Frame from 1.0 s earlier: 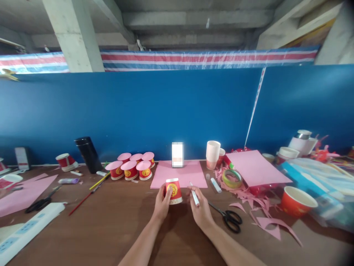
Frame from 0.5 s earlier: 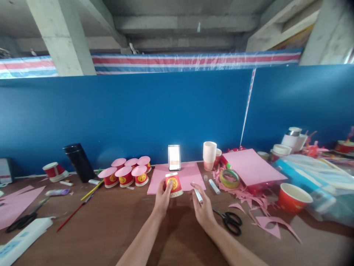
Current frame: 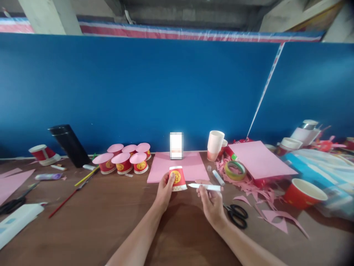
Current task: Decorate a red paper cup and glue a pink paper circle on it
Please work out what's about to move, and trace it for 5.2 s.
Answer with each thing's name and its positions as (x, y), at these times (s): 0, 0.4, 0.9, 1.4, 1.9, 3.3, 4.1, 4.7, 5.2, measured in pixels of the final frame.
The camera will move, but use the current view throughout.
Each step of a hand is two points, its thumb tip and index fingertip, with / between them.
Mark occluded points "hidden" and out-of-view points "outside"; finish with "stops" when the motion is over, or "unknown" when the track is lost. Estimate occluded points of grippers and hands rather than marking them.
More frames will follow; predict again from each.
white marker pen: (206, 187) (201, 191) (200, 191) (199, 191) (199, 190) (200, 189) (201, 188) (200, 188) (199, 191)
right hand: (200, 187)/(197, 189) (197, 191)/(194, 193) (197, 190)/(193, 194) (196, 190)/(193, 194) (196, 190)/(192, 194) (196, 190)/(193, 192) (197, 188)/(194, 191) (197, 189)/(194, 192) (195, 192)/(192, 195)

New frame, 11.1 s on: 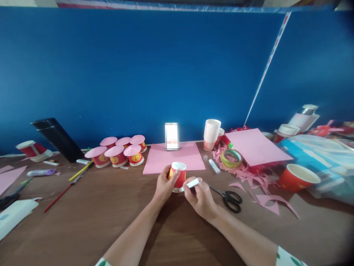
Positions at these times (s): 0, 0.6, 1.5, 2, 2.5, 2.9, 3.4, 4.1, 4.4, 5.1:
left hand: (178, 171)/(178, 168) (177, 169)/(177, 170) (176, 169)/(178, 170) (176, 169)/(177, 170) (174, 168)/(178, 169) (175, 167)/(179, 169) (175, 168)/(179, 169) (171, 167)/(176, 166) (174, 169)/(175, 166) (175, 169)/(176, 167)

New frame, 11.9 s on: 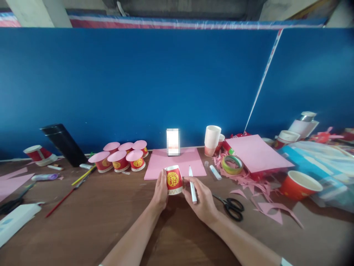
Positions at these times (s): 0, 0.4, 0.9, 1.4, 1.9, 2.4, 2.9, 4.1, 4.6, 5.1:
right hand: (186, 190)/(185, 181) (185, 191)/(186, 179) (195, 191)/(191, 186) (190, 193)/(187, 194) (189, 192)/(186, 195) (188, 192)/(185, 195) (189, 191)/(186, 194) (190, 190)/(188, 194) (191, 189)/(189, 192) (192, 188)/(190, 191)

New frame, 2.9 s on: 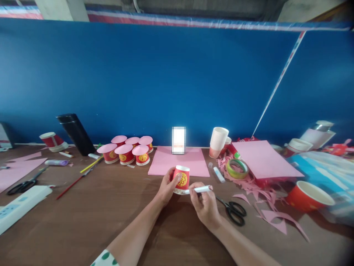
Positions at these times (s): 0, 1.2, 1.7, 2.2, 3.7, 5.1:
white marker pen: (200, 189) (200, 189) (201, 188) (202, 187) (199, 183) (200, 180)
right hand: (193, 190)/(190, 193) (193, 189)/(191, 193) (195, 188)/(193, 191) (196, 187)/(193, 189) (194, 184)/(194, 174) (194, 182)/(196, 170)

